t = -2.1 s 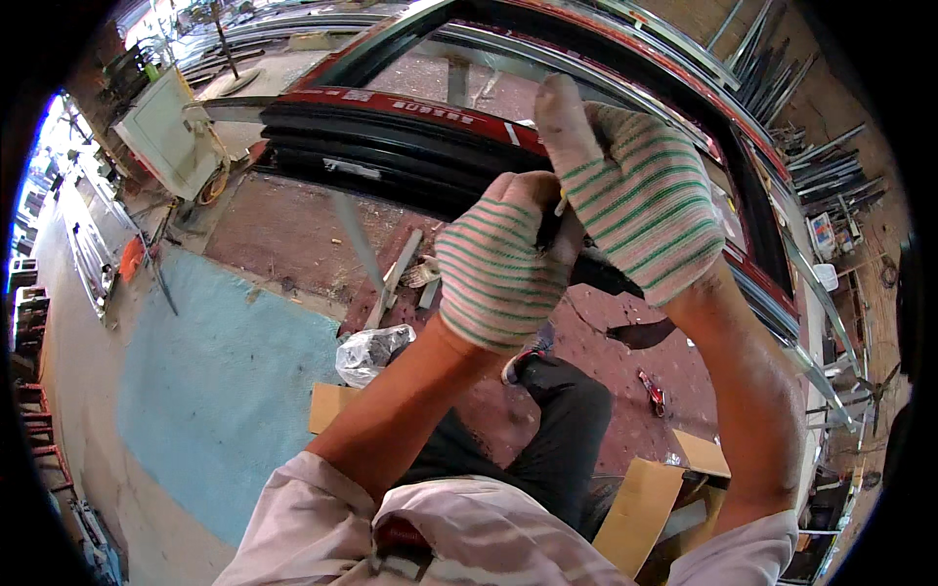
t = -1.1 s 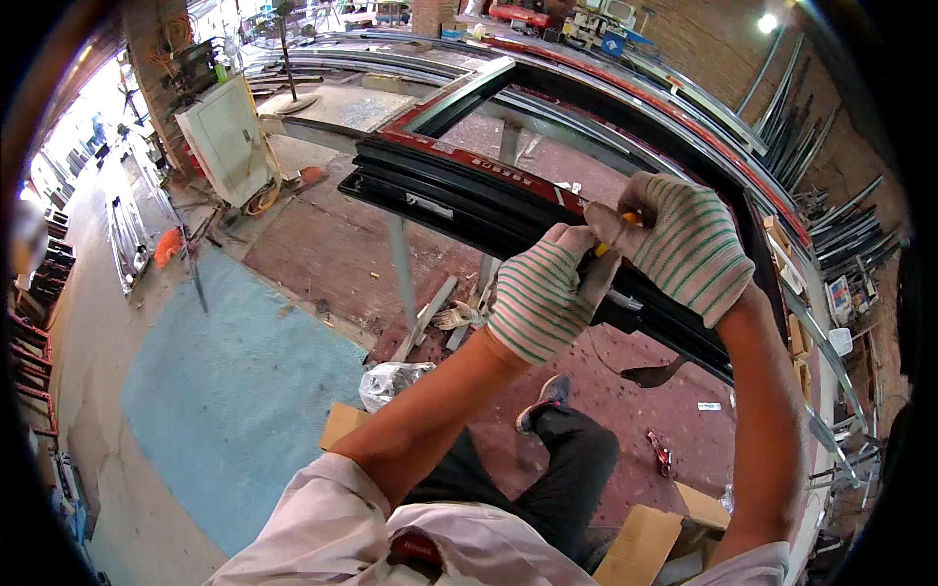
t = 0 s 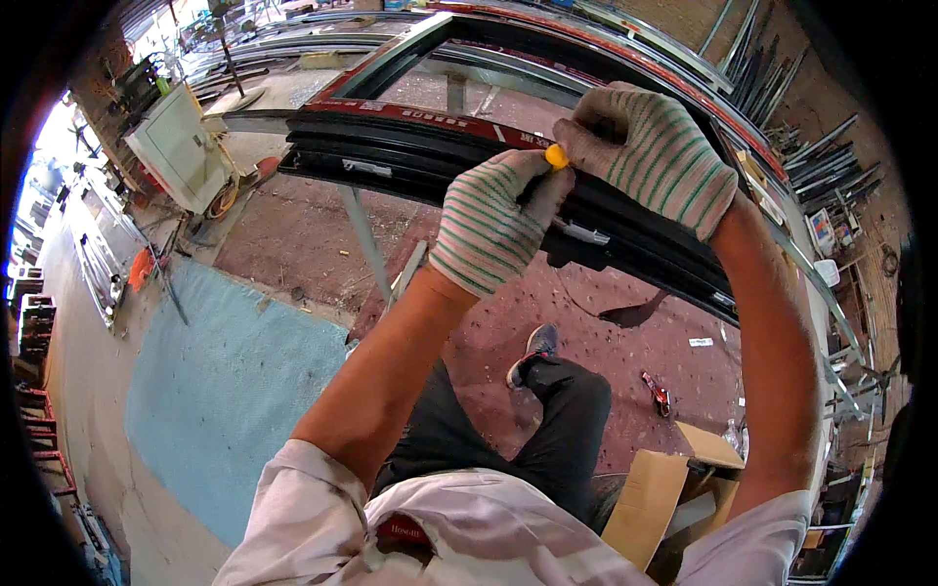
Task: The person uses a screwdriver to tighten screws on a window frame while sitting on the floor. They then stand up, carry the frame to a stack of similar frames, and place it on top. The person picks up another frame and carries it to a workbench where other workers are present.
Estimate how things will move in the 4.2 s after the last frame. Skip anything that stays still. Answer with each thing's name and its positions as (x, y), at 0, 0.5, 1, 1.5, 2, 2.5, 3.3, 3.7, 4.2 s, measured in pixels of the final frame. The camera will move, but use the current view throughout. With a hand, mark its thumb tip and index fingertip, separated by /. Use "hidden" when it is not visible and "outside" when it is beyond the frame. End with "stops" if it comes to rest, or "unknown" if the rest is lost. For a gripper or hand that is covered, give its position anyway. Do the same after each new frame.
small yellow-handled screwdriver: (557, 155) (548, 158) (559, 161) (546, 162) (556, 158) (536, 158) (558, 169) (567, 174) (557, 172)
right hand: (558, 130)/(583, 136) (569, 143)/(580, 136) (558, 135)/(570, 126) (556, 146)/(556, 143) (560, 122)/(575, 131) (552, 141)/(565, 143) (552, 134)/(568, 122) (552, 133)/(580, 139) (549, 120)/(571, 127)

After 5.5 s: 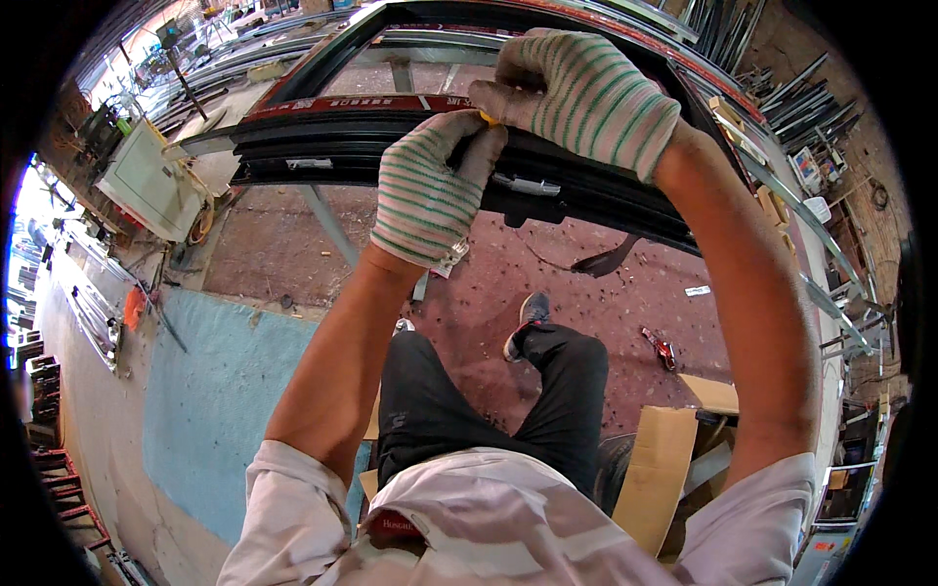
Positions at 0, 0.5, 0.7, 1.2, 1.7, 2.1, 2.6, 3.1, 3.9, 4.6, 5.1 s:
small yellow-handled screwdriver: (488, 116) (493, 111) (496, 120) (456, 114) (488, 129) (504, 123) (474, 122) hidden hidden hidden (490, 135)
left hand: (493, 137)/(486, 130) (502, 137)/(492, 128) (495, 138)/(482, 129) (492, 148)/(488, 121) (505, 147)/(494, 136) (502, 154)/(499, 133) (521, 152)/(516, 139) (520, 149)/(508, 128) (517, 148)/(511, 129) (510, 157)/(501, 141) (508, 159)/(499, 151)
right hand: (474, 97)/(500, 86) (511, 107)/(480, 88) (520, 118)/(472, 100) (468, 125)/(467, 99) (476, 102)/(491, 89) (511, 137)/(468, 101) (521, 131)/(535, 106) (520, 113)/(543, 103) (517, 94)/(541, 108) (473, 109)/(453, 103) (467, 105)/(457, 107)

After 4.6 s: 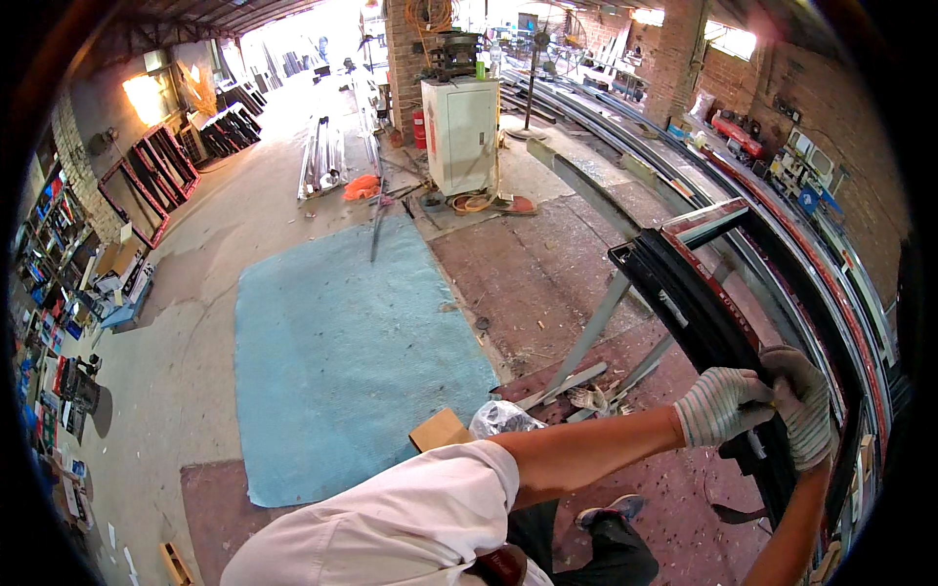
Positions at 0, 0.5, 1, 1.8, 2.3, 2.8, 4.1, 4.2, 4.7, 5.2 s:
small yellow-handled screwdriver: hidden (774, 405) hidden hidden hidden hidden hidden hidden (738, 568) (746, 541)
left hand: (761, 417)/(765, 404) (760, 417)/(760, 409) (753, 419)/(753, 416) (753, 413)/(755, 404) (746, 411)/(751, 404) (751, 413)/(754, 404) (704, 445)/(706, 436) (706, 447)/(709, 434) (718, 443)/(719, 447) (653, 449)/(648, 461)
right hand: (777, 380)/(770, 364) (780, 379)/(773, 373) (782, 373)/(776, 375) (778, 367)/(772, 351) (780, 357)/(776, 341) (771, 353)/(767, 341) unknown

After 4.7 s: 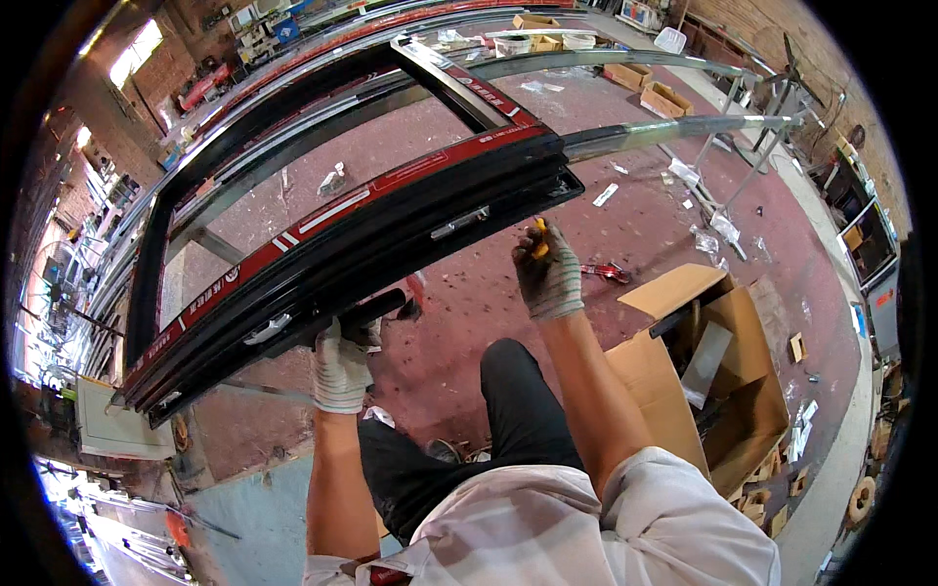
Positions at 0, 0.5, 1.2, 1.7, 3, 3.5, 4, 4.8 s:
black window frame with red tape: (315, 198) (315, 198) (265, 206) (259, 215) (280, 189) (269, 225) (286, 232) (143, 415)
small yellow-handled screwdriver: (539, 239) (506, 226) hidden hidden hidden hidden hidden hidden
left hand: (325, 318)/(342, 305) (332, 389)/(354, 383) (160, 428)/(163, 407) (151, 428)/(178, 421) (169, 386)/(167, 394) (161, 368)/(159, 382) (173, 372)/(169, 380) outside
right hand: (549, 225)/(542, 221) (563, 245)/(553, 247) (463, 74)/(480, 79) (480, 110)/(495, 106) (420, 74)/(444, 70) (457, 102)/(471, 101) (471, 84)/(480, 86) (178, 201)/(170, 176)

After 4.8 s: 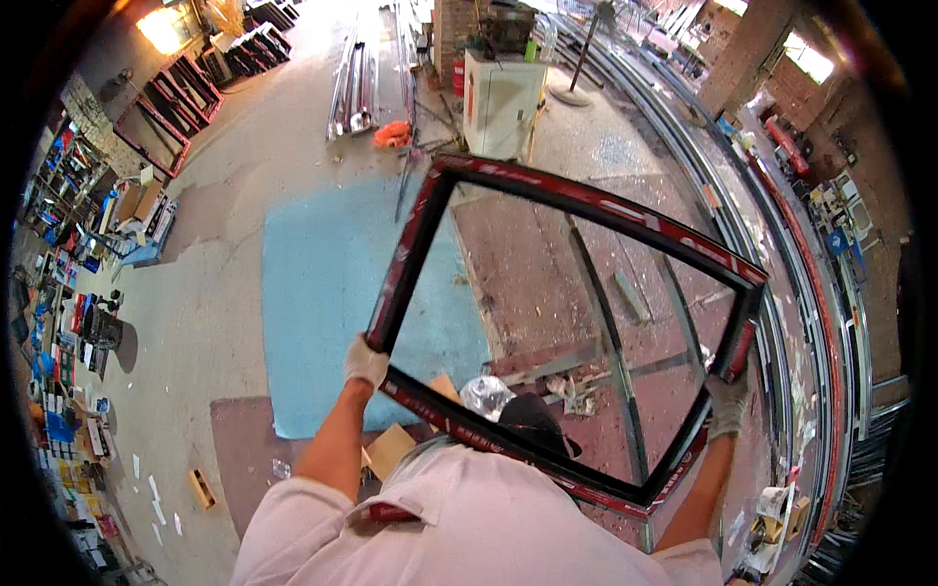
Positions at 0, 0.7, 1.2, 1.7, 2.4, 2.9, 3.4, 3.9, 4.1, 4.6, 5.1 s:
black window frame with red tape: (564, 325) (382, 222) (331, 185) (286, 142) (263, 116) (250, 92) (265, 75) (274, 57) (279, 50) (290, 40) (299, 30)
left hand: (380, 351)/(372, 339) (300, 349)/(289, 347) (260, 291)/(255, 297) (221, 222)/(216, 226) (205, 186)/(202, 190) (203, 144)/(199, 148) (217, 107)/(214, 110) (228, 92)/(225, 95) (238, 82)/(235, 85) (251, 59)/(249, 62) (262, 47)/(260, 50)
right hand: (710, 375)/(731, 353) (478, 171)/(493, 137) (407, 126)/(406, 121) (347, 97)/(363, 84) (302, 78)/(315, 72) (288, 60)/(301, 54) (308, 56)/(321, 52) (306, 37)/(319, 34) (308, 30)/(323, 25) (326, 26)/(337, 24) (333, 17)/(344, 15)

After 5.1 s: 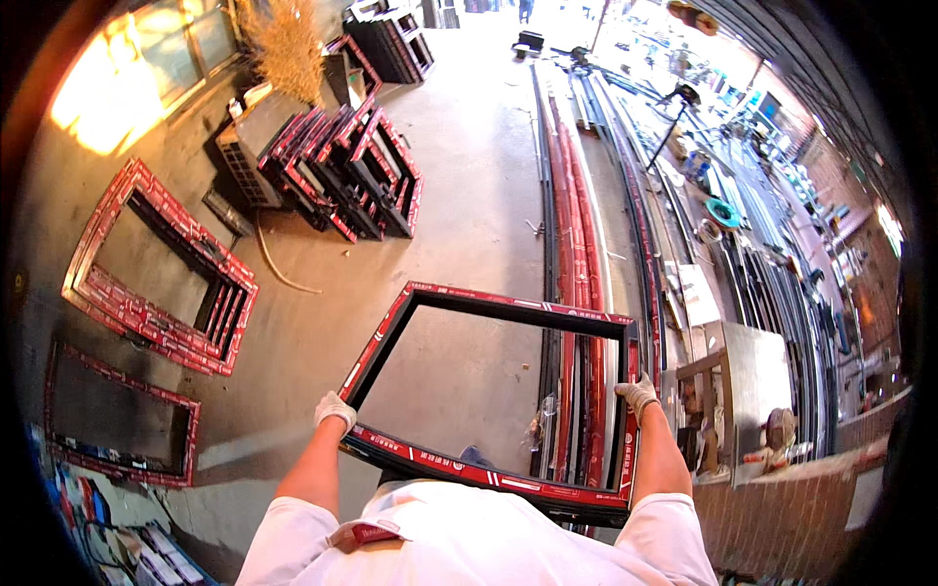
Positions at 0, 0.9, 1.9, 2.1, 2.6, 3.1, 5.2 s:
black window frame with red tape: (495, 393) (503, 217) (486, 122) (483, 116) (485, 98) (489, 82) (461, 101)
left hand: (345, 410)/(336, 402) (396, 223)/(390, 225) (406, 169)/(400, 176) (410, 166)/(404, 173) (426, 147)/(417, 152) (512, 87)/(514, 94) (466, 96)/(459, 105)
right hand: (613, 387)/(638, 371) (610, 227)/(620, 224) (532, 96)/(549, 100) (529, 93)/(545, 88) (517, 72)/(530, 70) (511, 72)/(528, 64) (469, 95)/(473, 106)

